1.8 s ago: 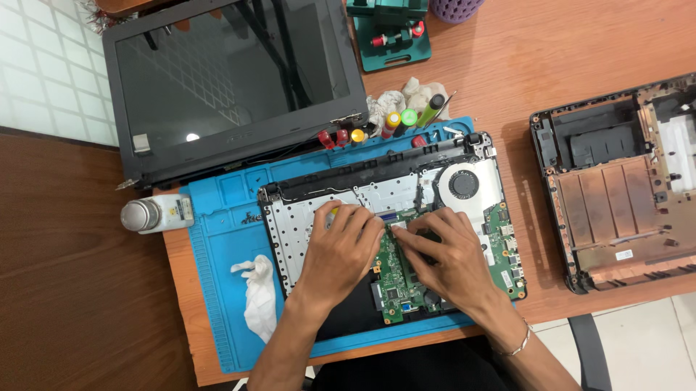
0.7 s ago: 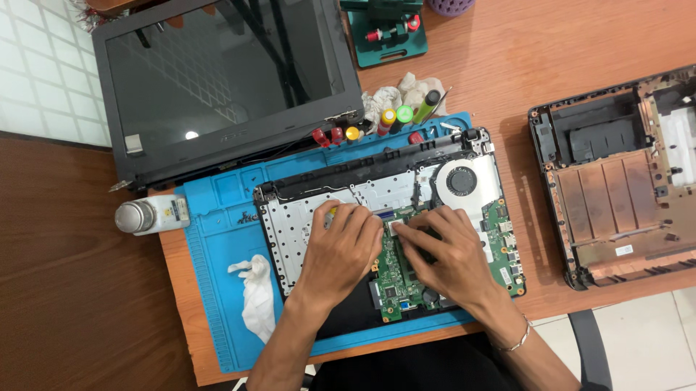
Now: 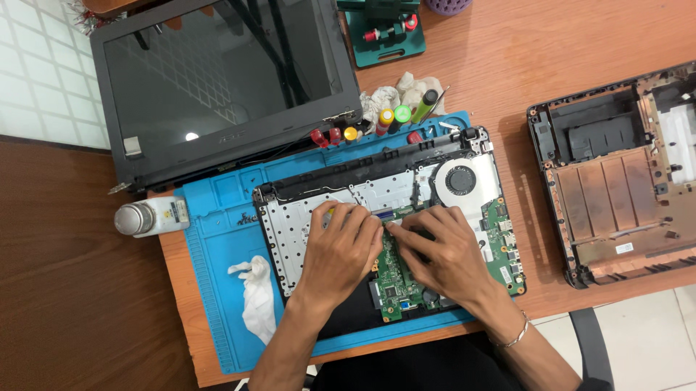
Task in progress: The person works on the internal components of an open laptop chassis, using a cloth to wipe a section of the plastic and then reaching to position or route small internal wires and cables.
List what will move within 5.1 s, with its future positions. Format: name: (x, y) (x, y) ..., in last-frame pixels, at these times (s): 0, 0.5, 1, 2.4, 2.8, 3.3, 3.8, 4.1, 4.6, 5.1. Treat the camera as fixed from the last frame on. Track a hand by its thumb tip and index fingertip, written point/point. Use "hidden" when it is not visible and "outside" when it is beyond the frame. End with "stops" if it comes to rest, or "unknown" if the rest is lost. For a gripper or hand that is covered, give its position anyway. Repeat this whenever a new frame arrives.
left hand: (378, 229)/(374, 222) (378, 229)/(373, 222) (378, 231)/(377, 224) (378, 230)/(373, 223) (378, 230)/(373, 224) (368, 227)/(366, 223) (351, 216)/(347, 212) (345, 220)/(351, 202) (348, 220)/(355, 199) (361, 222)/(364, 211)

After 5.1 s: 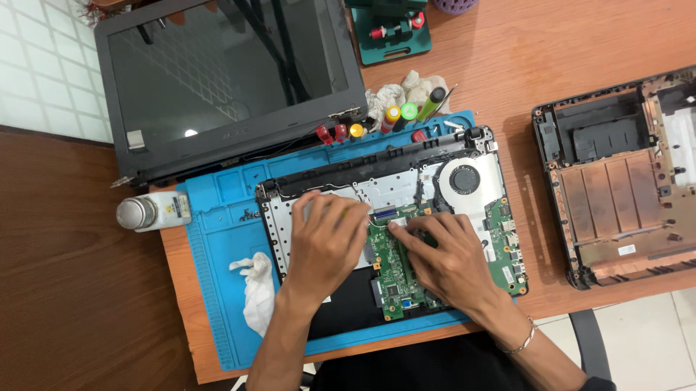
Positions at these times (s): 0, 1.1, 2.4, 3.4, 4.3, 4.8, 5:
left hand: (365, 220)/(367, 208) (380, 229)/(378, 223) stops

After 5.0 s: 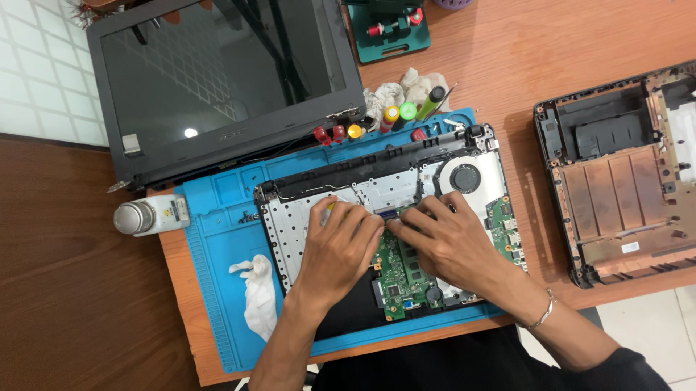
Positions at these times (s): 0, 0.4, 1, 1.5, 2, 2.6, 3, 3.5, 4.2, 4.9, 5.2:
left hand: (380, 232)/(377, 224) (365, 231)/(378, 222) (366, 232)/(381, 222) (370, 234)/(385, 223) (380, 235)/(387, 224) (382, 239)/(391, 225) (376, 236)/(385, 222) (372, 232)/(386, 224) (369, 229)/(379, 217) (379, 242)/(386, 225) (367, 236)/(377, 221)
right hand: (423, 243)/(393, 222) (426, 244)/(393, 223) (437, 230)/(415, 217) (436, 230)/(418, 216) (436, 231)/(419, 216) (439, 230)/(421, 217) (438, 230)/(421, 217) (438, 230)/(421, 218) (437, 229)/(419, 216) (437, 232)/(417, 219) (434, 235)/(413, 219)

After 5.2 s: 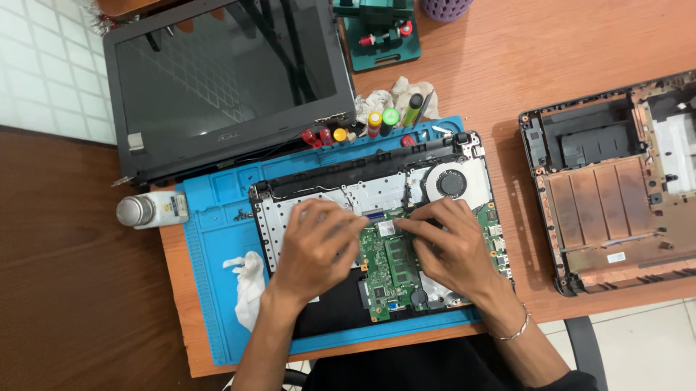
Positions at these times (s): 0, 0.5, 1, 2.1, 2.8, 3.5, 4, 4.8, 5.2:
left hand: (355, 236)/(364, 222) (352, 229)/(344, 225) (354, 228)/(346, 226) (359, 226)/(358, 219) (352, 228)/(353, 217) (357, 237)/(356, 228) (358, 238)/(355, 231) stops
right hand: (421, 237)/(400, 221) (399, 248)/(375, 226) (399, 247)/(375, 225) (398, 246)/(376, 225) (400, 246)/(377, 221) (399, 243)/(377, 221) (402, 238)/(384, 222) (408, 250)/(374, 226) (407, 252)/(370, 228)

